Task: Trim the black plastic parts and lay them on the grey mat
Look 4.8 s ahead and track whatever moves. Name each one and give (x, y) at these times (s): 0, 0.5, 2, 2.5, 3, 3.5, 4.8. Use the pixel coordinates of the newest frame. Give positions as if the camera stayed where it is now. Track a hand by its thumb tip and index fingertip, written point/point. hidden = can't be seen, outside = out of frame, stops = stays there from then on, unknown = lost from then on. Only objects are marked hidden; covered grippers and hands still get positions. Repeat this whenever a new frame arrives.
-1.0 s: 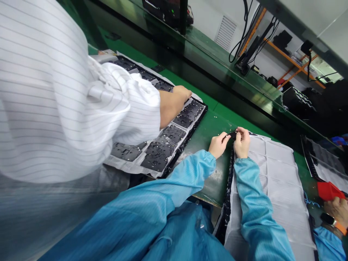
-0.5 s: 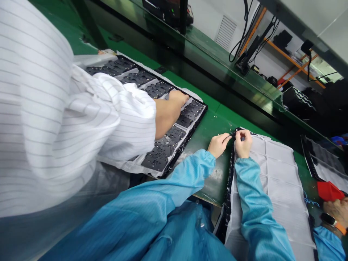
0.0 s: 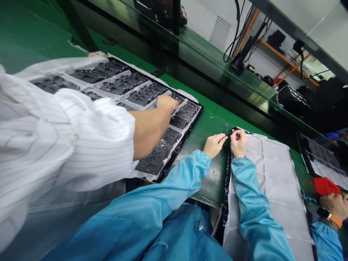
black plastic plate: (228, 136) (216, 123) (223, 139) (224, 139) (224, 139) (224, 138) (230, 141)
left hand: (227, 137)/(227, 139) (216, 124)/(215, 130) (218, 135)/(221, 135) (220, 137)/(223, 134) (220, 138)/(223, 134) (220, 134)/(222, 132) (225, 138)/(228, 136)
right hand: (234, 133)/(234, 136) (238, 130)/(242, 124) (224, 139)/(226, 138) (225, 140)/(228, 140) (225, 140)/(227, 139) (225, 138)/(226, 136) (236, 137)/(233, 136)

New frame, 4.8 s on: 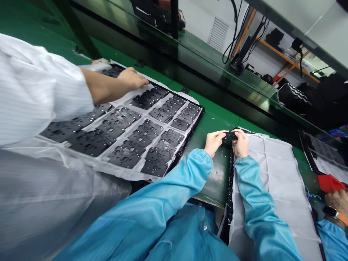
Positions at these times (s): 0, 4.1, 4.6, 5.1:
black plastic plate: (230, 137) (253, 138) stops
black plastic plate: (185, 91) (205, 102) (210, 106) (248, 126)
right hand: (236, 132)/(233, 132) (201, 102)/(210, 102) (208, 106)/(212, 106) (241, 128)/(239, 135)

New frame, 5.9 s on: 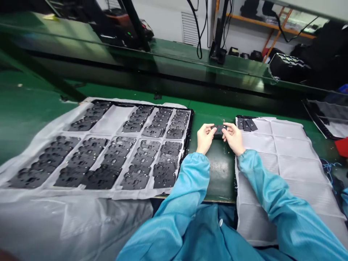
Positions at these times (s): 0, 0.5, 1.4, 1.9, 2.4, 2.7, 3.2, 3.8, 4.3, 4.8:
right hand: (223, 129)/(223, 123) (223, 129)/(225, 125) (226, 128)/(225, 128) (226, 127)/(225, 128) (227, 127)/(224, 127) (230, 126)/(226, 125) (225, 127)/(225, 127) (227, 126)/(226, 127) (228, 127)/(227, 127) (221, 131)/(220, 135)

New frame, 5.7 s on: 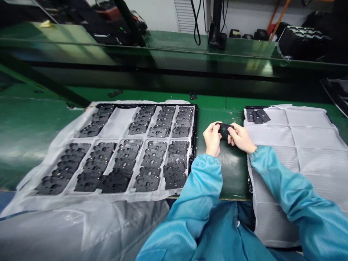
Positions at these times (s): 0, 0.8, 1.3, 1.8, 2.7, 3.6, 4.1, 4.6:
black plastic plate: (224, 130) (225, 128) (227, 128) (226, 129) (228, 132) (270, 118) (265, 118) (257, 116)
left hand: (219, 124)/(221, 124) (223, 128)/(221, 121) (222, 125)/(221, 122) (221, 128)/(222, 122) (223, 127)/(223, 126) (241, 137)/(242, 139) (244, 139)/(248, 143) (245, 139)/(247, 143)
right hand: (228, 128)/(228, 133) (229, 127)/(230, 131) (230, 127)/(230, 131) (230, 127)/(230, 131) (234, 125)/(233, 130) (268, 111)/(269, 112) (264, 111)/(264, 113) (253, 115)/(260, 112)

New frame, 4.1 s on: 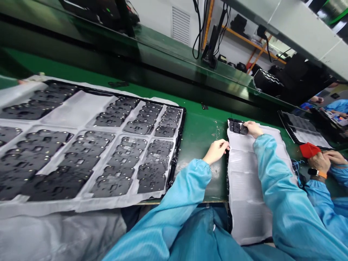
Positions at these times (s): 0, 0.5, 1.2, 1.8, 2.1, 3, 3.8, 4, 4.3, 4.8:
black plastic plate: (204, 107) (204, 107) (204, 107) (204, 107) (204, 107) (204, 107) (204, 107) (204, 107) (218, 108) (208, 127)
left hand: (228, 144)/(230, 147) (228, 144)/(230, 147) (229, 145)/(229, 148) (229, 146)/(229, 149) (228, 146)/(228, 148) (228, 147)/(228, 149) (226, 146)/(228, 147) (225, 146)/(227, 147) (225, 146)/(227, 147) (210, 128)/(209, 131)
right hand: (243, 124)/(243, 126) (235, 126)/(240, 125) unknown

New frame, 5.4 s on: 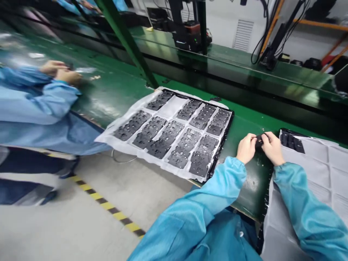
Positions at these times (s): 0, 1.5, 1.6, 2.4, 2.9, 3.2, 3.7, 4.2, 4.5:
black plastic plate: (259, 141) (262, 139) (265, 139) (274, 140) (277, 141) (279, 142) (281, 144) (278, 142) (272, 143)
left hand: (255, 139)/(257, 139) (263, 144)/(258, 139) (263, 142)/(259, 139) (260, 140)/(257, 138) (261, 140)/(257, 138) (263, 141)/(258, 139) (265, 142)/(260, 140) (260, 138)/(258, 136) (253, 134)/(253, 135)

